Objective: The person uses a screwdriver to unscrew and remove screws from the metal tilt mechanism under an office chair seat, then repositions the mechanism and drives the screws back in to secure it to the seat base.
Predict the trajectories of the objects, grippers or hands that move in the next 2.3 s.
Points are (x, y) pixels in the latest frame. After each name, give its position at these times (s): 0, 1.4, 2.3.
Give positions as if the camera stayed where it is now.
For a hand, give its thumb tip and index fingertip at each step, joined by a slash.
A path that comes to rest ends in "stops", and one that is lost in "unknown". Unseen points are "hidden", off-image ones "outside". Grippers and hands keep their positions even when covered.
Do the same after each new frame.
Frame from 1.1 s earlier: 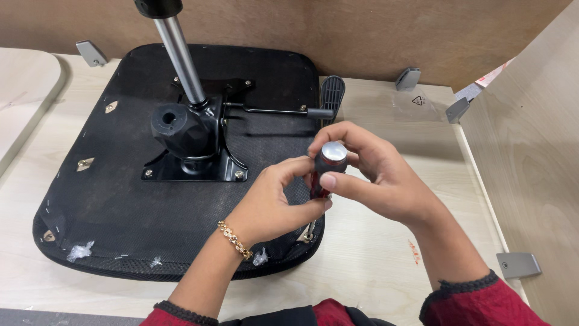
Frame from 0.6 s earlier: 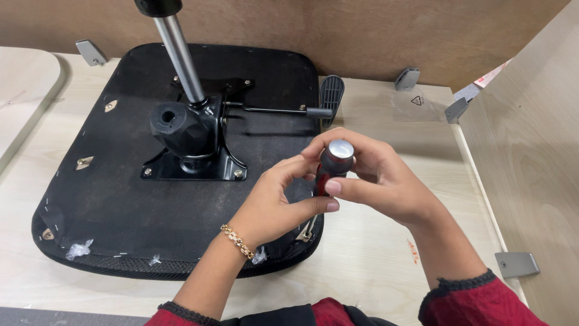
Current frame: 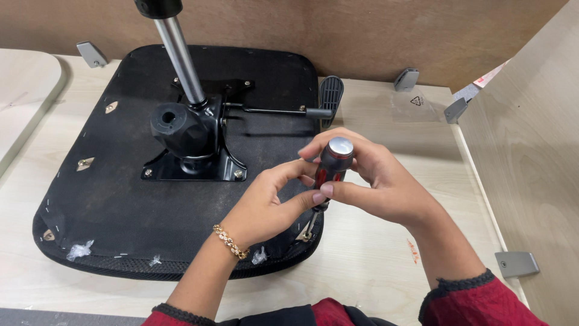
red and black screwdriver: (328, 178) (276, 179) (259, 172)
left hand: (326, 201)/(328, 182) (148, 213)/(154, 205) (146, 210)/(144, 180)
right hand: (323, 192)/(312, 155) (269, 190)/(286, 177) (252, 199)/(278, 174)

